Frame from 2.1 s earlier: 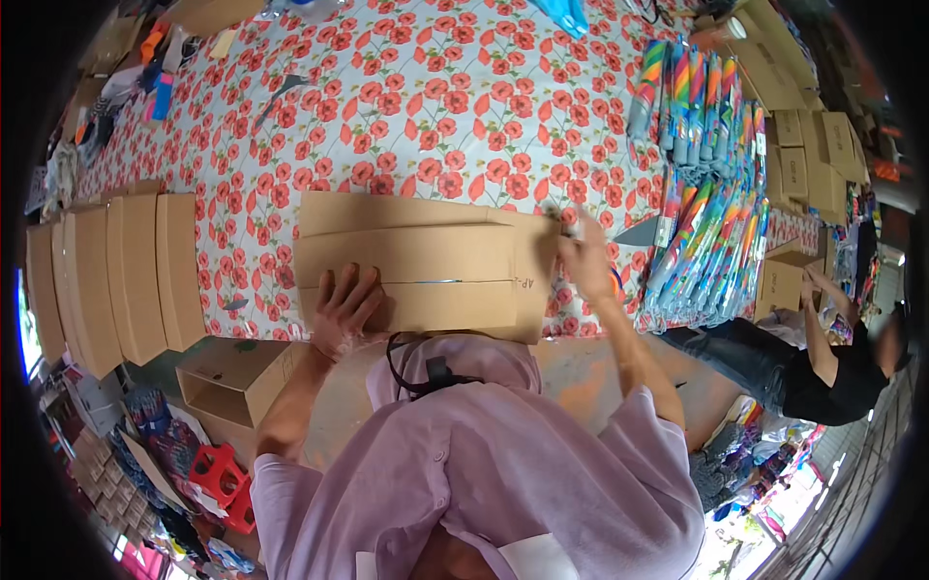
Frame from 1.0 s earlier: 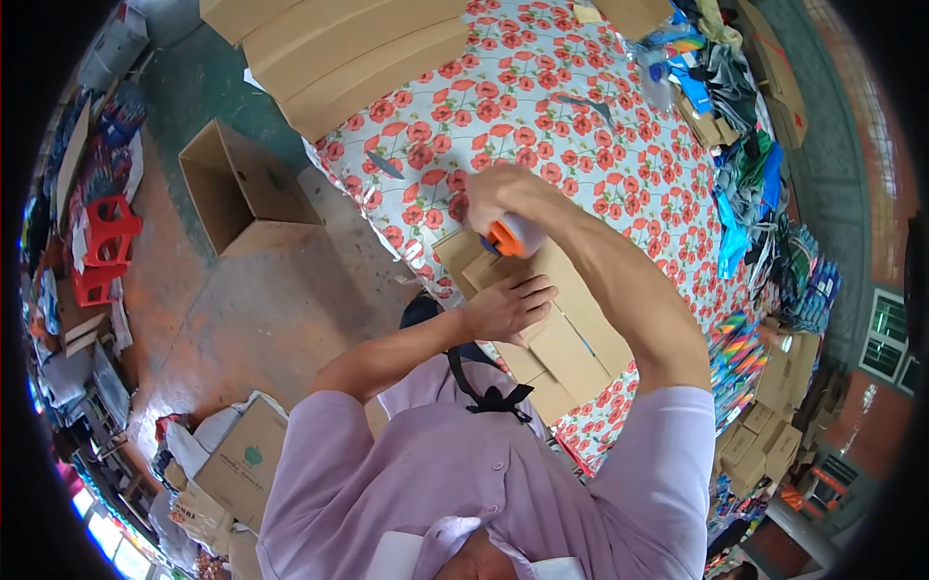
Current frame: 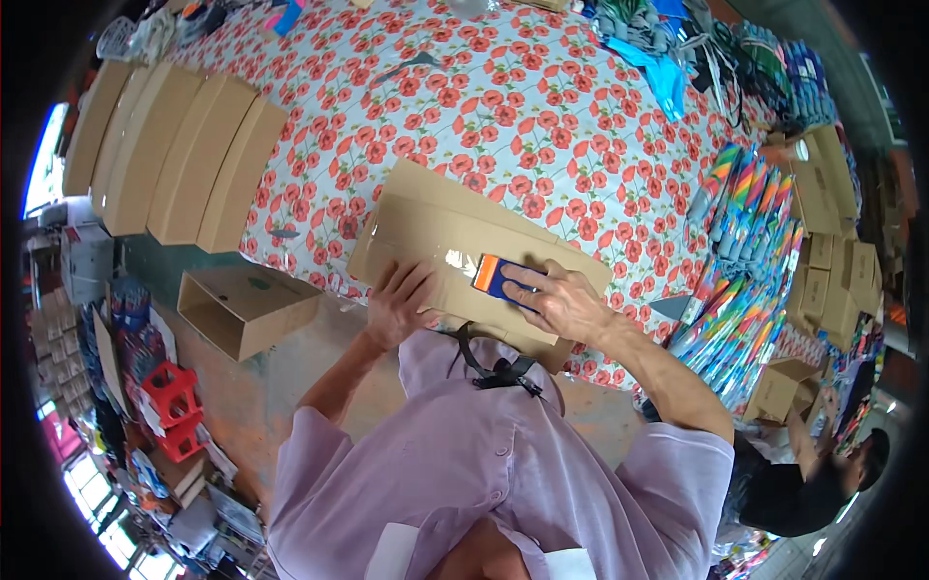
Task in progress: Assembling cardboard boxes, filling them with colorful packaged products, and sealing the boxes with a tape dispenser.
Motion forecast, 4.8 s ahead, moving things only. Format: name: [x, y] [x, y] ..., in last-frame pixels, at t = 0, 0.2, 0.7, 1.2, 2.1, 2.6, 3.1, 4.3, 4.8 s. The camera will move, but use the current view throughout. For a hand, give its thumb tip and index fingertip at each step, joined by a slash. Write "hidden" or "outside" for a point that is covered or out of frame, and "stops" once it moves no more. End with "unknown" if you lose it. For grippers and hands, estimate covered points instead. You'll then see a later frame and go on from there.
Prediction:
long brown cardboard box: [464, 273] [474, 269] [490, 263] [509, 275] [523, 275] [518, 273] [501, 278] [322, 215] [88, 165]
orange and blue tape dispenser: [505, 280] [506, 280] [502, 280] [579, 305] [603, 287] [646, 308] stops
left hand: [434, 321]/[434, 282] [447, 292]/[461, 241] [452, 302]/[486, 237] [443, 298]/[479, 260] [523, 323]/[547, 303] [546, 311]/[556, 299] [519, 317]/[552, 289] [243, 221]/[246, 207] [84, 199]/[83, 203]
right hand: [528, 311]/[509, 285] [530, 312]/[507, 286] [523, 312]/[504, 290] [602, 334]/[585, 317] [605, 321]/[598, 304] [561, 281]/[566, 273] [548, 288]/[546, 281] [468, 158]/[459, 148] [139, 169]/[145, 136]

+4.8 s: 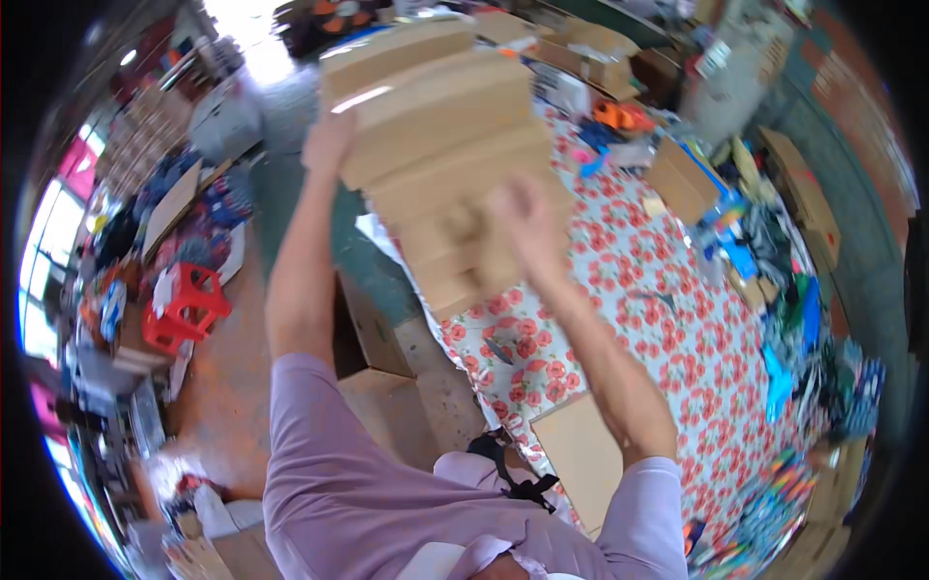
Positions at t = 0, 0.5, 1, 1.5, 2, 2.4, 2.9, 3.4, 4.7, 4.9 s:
orange and blue tape dispenser: [692, 534] [692, 534] [692, 534] [692, 534] [692, 534] [692, 534] [692, 534] [689, 529] [653, 512] [653, 510]
long brown cardboard box: [584, 457] [611, 462] [658, 490] [719, 538] [712, 522] [680, 510] [669, 499] [654, 494] [636, 489] [630, 486]
left hand: [352, 114]/[338, 111] [541, 361]/[547, 337] [598, 385]/[583, 351] [632, 447]/[633, 437] [651, 432]/[660, 423] [604, 424]/[614, 405] [598, 440]/[630, 407] [603, 422]/[626, 382] [642, 479]/[638, 478] [645, 480]/[642, 486]
right hand: [492, 201]/[508, 176] [639, 519]/[644, 522] [649, 522]/[653, 522] [686, 533]/[713, 527] [659, 545]/[671, 542] [628, 550]/[638, 541] [679, 529]/[705, 522] [686, 536]/[701, 533] [648, 535]/[659, 525] [649, 534]/[660, 524]

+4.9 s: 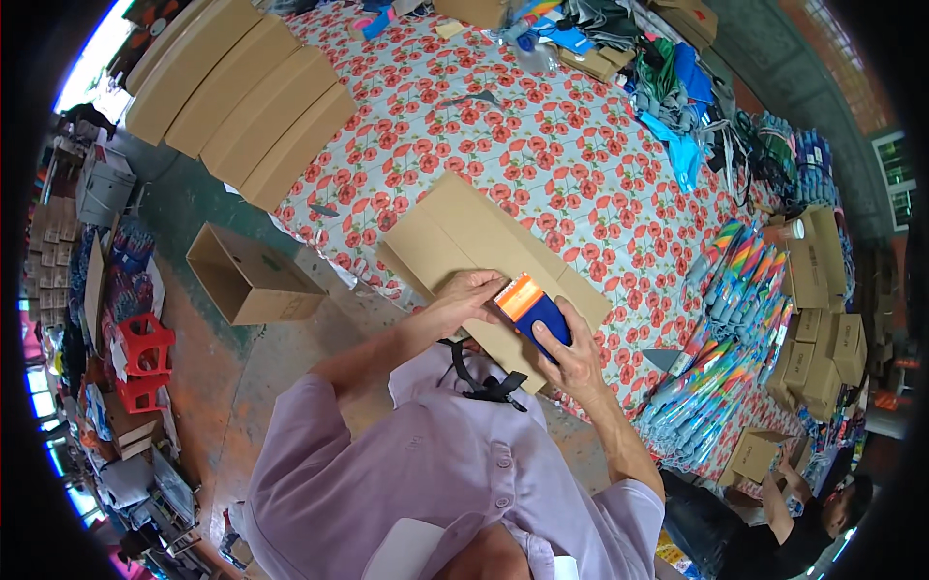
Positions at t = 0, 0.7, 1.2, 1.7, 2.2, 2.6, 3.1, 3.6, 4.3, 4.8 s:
orange and blue tape dispenser: [533, 313] [467, 248] [530, 320] [570, 362] [618, 366] stops
long brown cardboard box: [469, 283] [472, 281] [482, 292] [489, 292] [496, 276] [498, 287] [490, 292] stops
bunch of wrapped rainbow umbrellas: [726, 261] [726, 261] [726, 261] [726, 261] [726, 261] [726, 261] [726, 261] [716, 252] [661, 227] [640, 195]
left hand: [501, 276]/[512, 288] [417, 199]/[412, 201] [431, 211]/[425, 184] [422, 204]/[418, 179] [396, 174]/[403, 176] [375, 215]/[389, 224] [557, 179]/[556, 169] [689, 244]/[684, 221] [626, 241]/[621, 198] [647, 205]/[631, 168]
right hand: [543, 346]/[535, 324] [471, 279]/[469, 250] [540, 349]/[531, 319] [570, 389]/[574, 366] [600, 337]/[579, 320] [571, 347]/[559, 343] [701, 276]/[719, 276] [714, 252]/[730, 262] [664, 256]/[695, 242] [706, 295]/[727, 276]

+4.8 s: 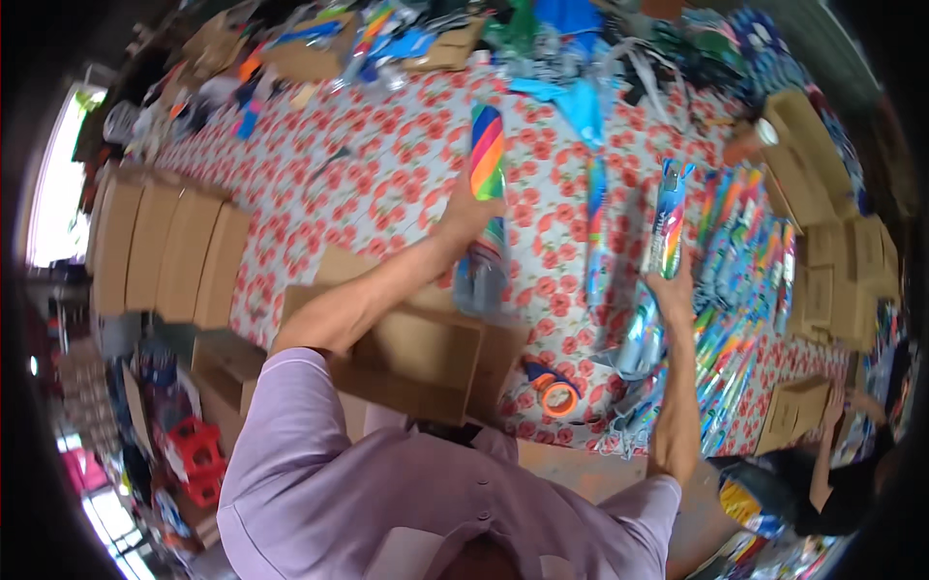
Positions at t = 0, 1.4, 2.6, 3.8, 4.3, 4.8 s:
bunch of wrapped rainbow umbrellas: [485, 203] [379, 338] [384, 347] stops
bunch of wrapped rainbow umbrellas: [718, 232] [718, 232] [731, 228] [544, 208] [527, 180] [566, 213]
single wrapped rainbow umbrella: [595, 232] [595, 232] [595, 232] [519, 195] hidden hidden
left hand: [508, 205]/[485, 165] [388, 360]/[401, 342] [509, 280]/[513, 264] [536, 203]/[510, 173] [527, 205]/[507, 167] [562, 217]/[536, 194]
right hand: [646, 276]/[675, 238] [383, 347]/[375, 296] [723, 227]/[755, 233] [576, 228]/[608, 220] [566, 249]/[599, 219] [565, 231]/[598, 206]

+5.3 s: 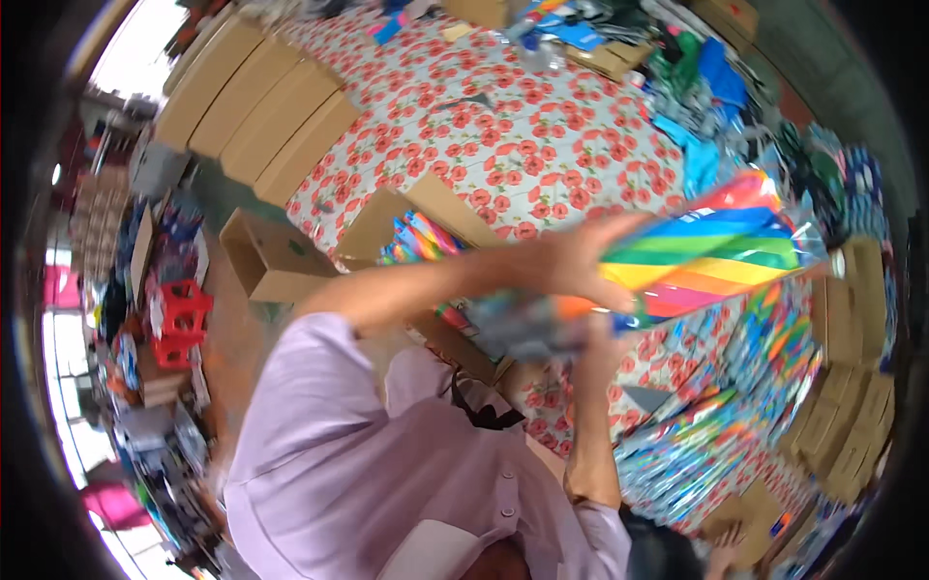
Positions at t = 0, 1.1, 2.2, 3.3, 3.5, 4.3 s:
bunch of wrapped rainbow umbrellas: [646, 275] [440, 278] [451, 279] [395, 275] stops
bunch of wrapped rainbow umbrellas: [708, 277] [708, 277] [708, 277] [691, 262] [663, 228] [445, 307]
left hand: [625, 311]/[651, 224] [425, 274]/[451, 265] [429, 262]/[437, 258] [687, 258]/[681, 250] [664, 252]/[657, 249] [457, 320]/[462, 297]
right hand: [592, 313]/[599, 303] [486, 312]/[502, 292] [485, 307]/[488, 304] [700, 278]/[710, 277] [678, 258]/[676, 255] [471, 312]/[477, 261]

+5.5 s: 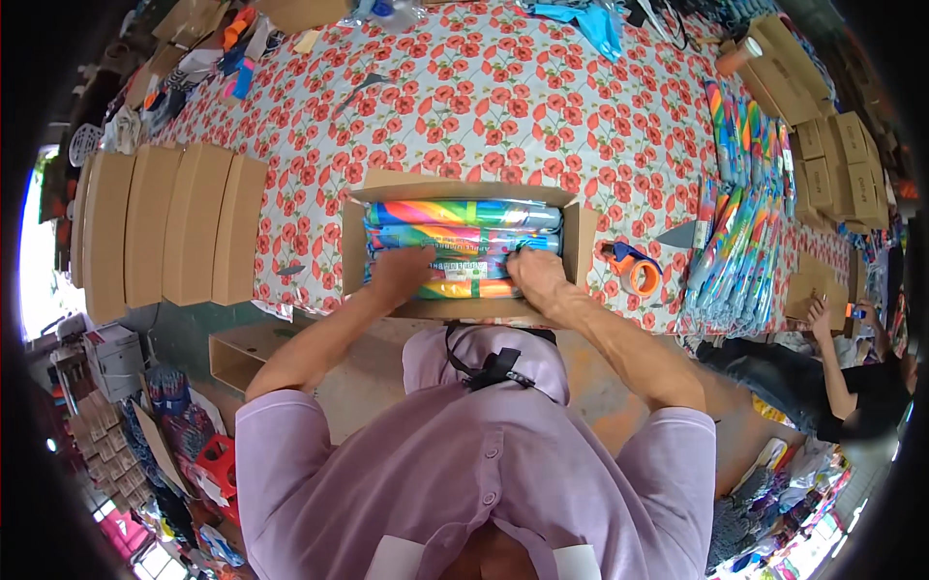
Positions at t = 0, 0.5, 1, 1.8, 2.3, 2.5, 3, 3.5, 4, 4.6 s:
orange and blue tape dispenser: [634, 270] [634, 270] [634, 270] [634, 270] [634, 270] [634, 270] [634, 270] [634, 270] [634, 270] [549, 203]
left hand: [436, 271]/[430, 259] [348, 276]/[351, 250] [376, 291]/[390, 241] [393, 274]/[393, 210] [399, 292]/[399, 244] [433, 300]/[434, 262] [437, 296]/[435, 271] [453, 295]/[449, 270] [449, 310]/[444, 268] [452, 297]/[449, 261]
right hand: [521, 267]/[521, 262] [602, 243]/[605, 215] [528, 301]/[517, 242] [522, 270]/[526, 213] [489, 225]/[488, 199] [479, 224]/[474, 198] [453, 254]/[438, 211] [466, 246]/[464, 203] [565, 228]/[573, 195] [571, 217]/[563, 179]

